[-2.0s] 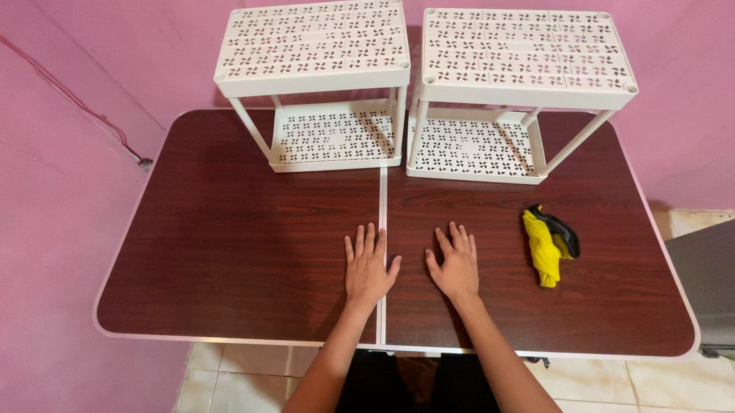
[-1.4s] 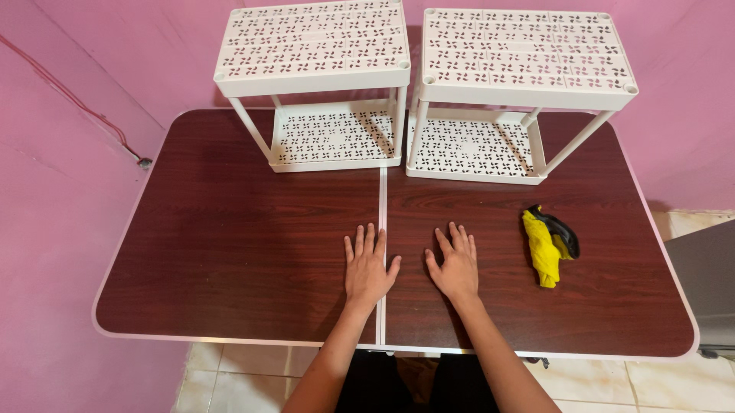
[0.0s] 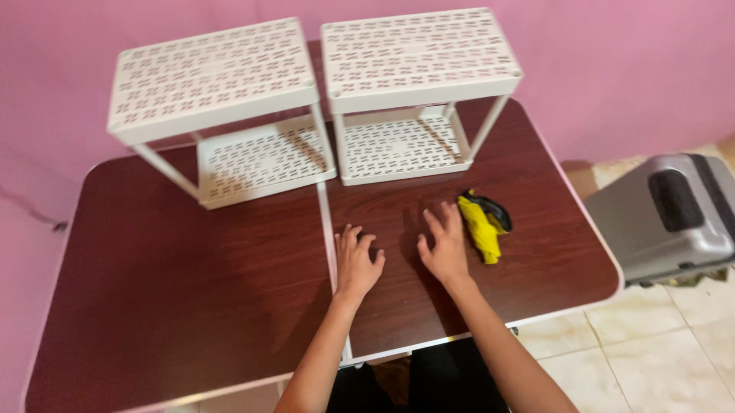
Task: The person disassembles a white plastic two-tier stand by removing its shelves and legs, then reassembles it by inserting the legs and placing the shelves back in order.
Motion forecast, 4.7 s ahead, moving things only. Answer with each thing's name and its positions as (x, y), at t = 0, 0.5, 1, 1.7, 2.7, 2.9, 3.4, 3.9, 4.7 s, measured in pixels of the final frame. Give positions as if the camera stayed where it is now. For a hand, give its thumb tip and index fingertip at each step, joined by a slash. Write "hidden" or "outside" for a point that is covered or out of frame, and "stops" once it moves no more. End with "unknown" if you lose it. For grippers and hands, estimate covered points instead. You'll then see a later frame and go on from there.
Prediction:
yellow and black cloth: (483, 224) (493, 217) (547, 218) (549, 244) stops
white perforated flat shelf: (418, 55) (418, 55) (418, 55) (418, 55) (422, 140) (398, 161) (358, 179) (333, 195) (335, 203)
white perforated tray: (402, 147) (402, 147) (402, 147) (402, 147) (403, 227) (398, 242) (360, 263) (328, 281) (334, 286)
white plastic tube leg: (487, 127) (487, 127) (487, 127) (487, 127) (497, 217) (486, 227) (451, 243) hidden hidden
white plastic tube leg: (341, 145) (341, 145) (341, 145) (341, 145) (331, 226) (315, 257) (267, 288) (233, 309) (224, 296)
left hand: (381, 252)/(372, 238) (481, 244)/(481, 212) (521, 255)/(532, 232) (356, 170)/(341, 158) (334, 239)/(325, 226) (292, 261)/(292, 245) (271, 269)/(275, 254) (227, 277)/(240, 267) (240, 267)/(253, 257)
right hand: (422, 238)/(428, 211) (495, 234)/(515, 208) (545, 245)/(551, 223) (491, 175)/(514, 145) (490, 222)/(496, 212) (482, 233)/(487, 221) (445, 251)/(451, 240) (362, 329)/(350, 303) (238, 287)/(198, 266)

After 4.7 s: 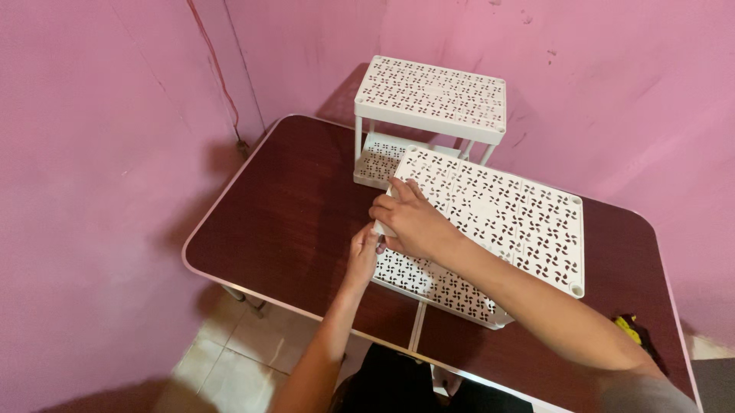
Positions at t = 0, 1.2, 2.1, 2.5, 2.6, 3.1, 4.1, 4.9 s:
white perforated flat shelf: (488, 220) (494, 220) (479, 214) (473, 211) (472, 207) (465, 212) (456, 226) (461, 226)
white perforated tray: (434, 287) (455, 288) stops
white plastic tube leg: (378, 243) (395, 252) stops
left hand: (378, 232)/(388, 230) (384, 275)/(375, 272) (583, 315)/(590, 314) (561, 307)/(585, 313) (564, 304)/(586, 311) (554, 309)/(587, 301) (597, 227)/(560, 219) (552, 166)/(534, 165)
right hand: (390, 243)/(373, 213) (476, 337)/(474, 331) (567, 316)/(563, 303) (566, 315)/(541, 312) (569, 318)/(541, 314) (589, 322)/(552, 305) (577, 241)/(554, 229) (583, 215)/(572, 204)

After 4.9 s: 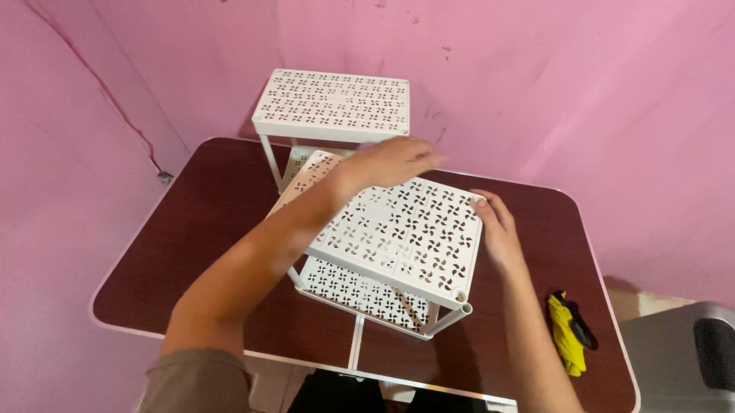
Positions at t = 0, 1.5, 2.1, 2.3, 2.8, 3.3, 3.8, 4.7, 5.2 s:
white perforated flat shelf: (385, 227) (386, 183) (623, 187) (616, 251) (525, 310) (496, 269) (478, 259) (484, 254) (486, 251)
white plastic tube leg: hidden (308, 206) (331, 185) stops
left hand: (436, 160)/(429, 160) (319, 184)/(328, 183) (269, 228)/(283, 218) (400, 316)/(401, 289) (402, 330)/(406, 328) (365, 330)/(368, 314) (458, 339)/(468, 308) (464, 320)/(462, 283) (464, 314)/(462, 277)
right hand: (479, 203)/(472, 193) (286, 71)/(328, 109) outside outside/(723, 215) (648, 326)/(606, 304) (596, 299)/(563, 276) (548, 288)/(538, 285) (527, 294)/(536, 296) (518, 297)/(545, 296)

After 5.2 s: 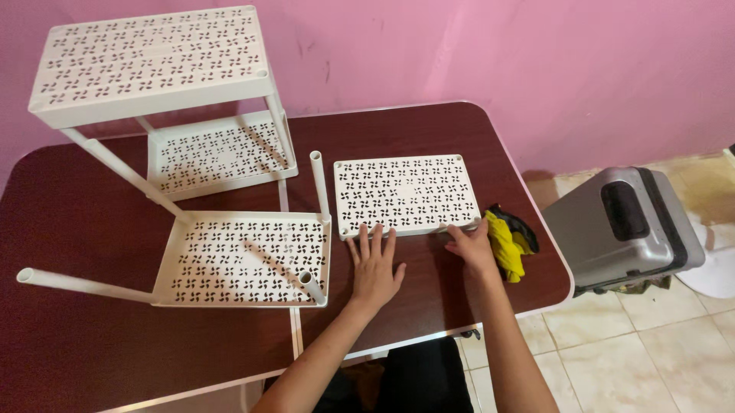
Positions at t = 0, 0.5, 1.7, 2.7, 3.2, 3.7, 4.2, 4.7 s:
white perforated flat shelf: (407, 195) (406, 175) (406, 139) stops
white perforated tray: (245, 259) (245, 259) (245, 259) (226, 281) (259, 273) (268, 273) (275, 274) (284, 272)
white plastic tube leg: (314, 288) (314, 288) (314, 288) (328, 278) (372, 261) (371, 277) (423, 227) (475, 237)
left hand: (403, 265)/(391, 230) (402, 252)/(386, 217) (398, 253)/(392, 237) (320, 320)/(318, 306) (348, 298)/(351, 288) (351, 307)/(353, 299) (360, 309)/(362, 292) (367, 309)/(369, 296)
right hand: (449, 228)/(473, 217) (406, 223)/(418, 201) (412, 185)/(424, 164) (323, 287)/(317, 278) (351, 271)/(349, 281) (352, 287)/(352, 295) (424, 253)/(423, 244) (477, 268)/(485, 257)

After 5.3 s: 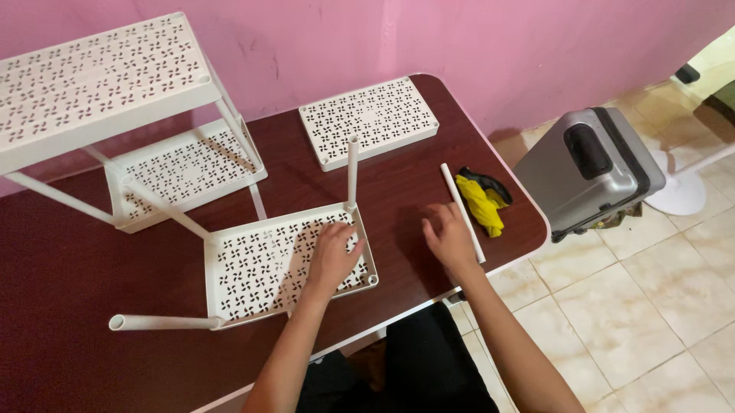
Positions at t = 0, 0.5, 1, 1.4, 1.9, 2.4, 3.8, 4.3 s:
white perforated tray: (288, 264) (291, 262) (292, 262) (293, 261) (293, 261) (291, 265) (307, 258) (311, 255)
white plastic tube leg: (462, 211) (462, 211) (462, 211) (462, 211) (462, 211) (462, 211) (455, 191) (451, 195)
white plastic tube leg: (353, 172) (355, 167) (357, 167) (356, 165) (385, 161) (430, 202) (447, 187) (443, 196)
left hand: (364, 242)/(356, 230) (346, 211)/(347, 200) (350, 209)/(348, 201) (352, 208)/(349, 199) (353, 204)/(350, 192) (358, 205)/(354, 196) (363, 199)/(361, 191) (379, 223)/(374, 210)
right hand: (424, 221)/(429, 206) (348, 200)/(354, 191) (350, 197)/(354, 193) (349, 194)/(349, 187) (392, 197)/(399, 193) (434, 243)/(447, 238) (460, 222)/(464, 203) (452, 240)/(452, 220)

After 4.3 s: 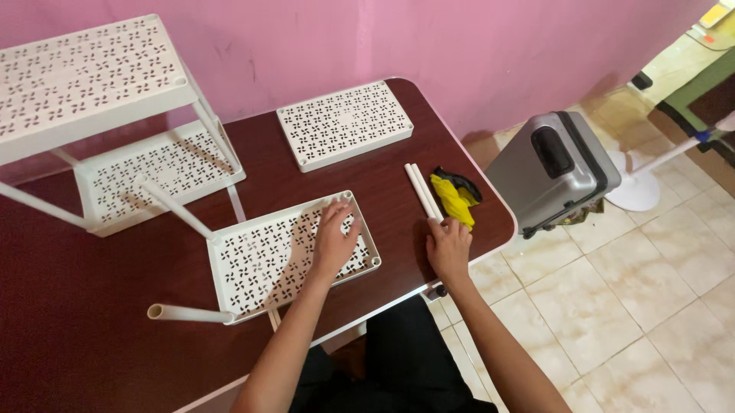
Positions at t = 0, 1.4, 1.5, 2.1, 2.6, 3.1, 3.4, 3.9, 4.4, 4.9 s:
white plastic tube leg: (420, 195) (371, 227) (371, 227) (371, 227) (371, 227) (371, 227) (377, 219) (405, 208) (422, 194) (427, 194)
white plastic tube leg: (191, 314) (200, 303) (201, 307) (204, 293) (281, 225) (406, 204) (412, 205) (426, 197) (429, 195) (434, 194)
left hand: (359, 222)/(354, 210) (229, 320)/(220, 307) (229, 319)/(220, 308) (232, 318)/(220, 306) (229, 317)/(218, 306) (382, 258)/(379, 247) (389, 237)/(390, 230) (412, 239)/(418, 231) (428, 237)/(436, 226) (427, 245)/(439, 222)
right hand: (430, 238)/(429, 219) (221, 320)/(216, 315) (220, 321)/(213, 315) (223, 318)/(218, 308) (279, 280)/(272, 267) (416, 239)/(422, 227) (421, 241)/(428, 230) (435, 236)/(442, 217) (434, 247)/(441, 224) (440, 243)/(445, 222)

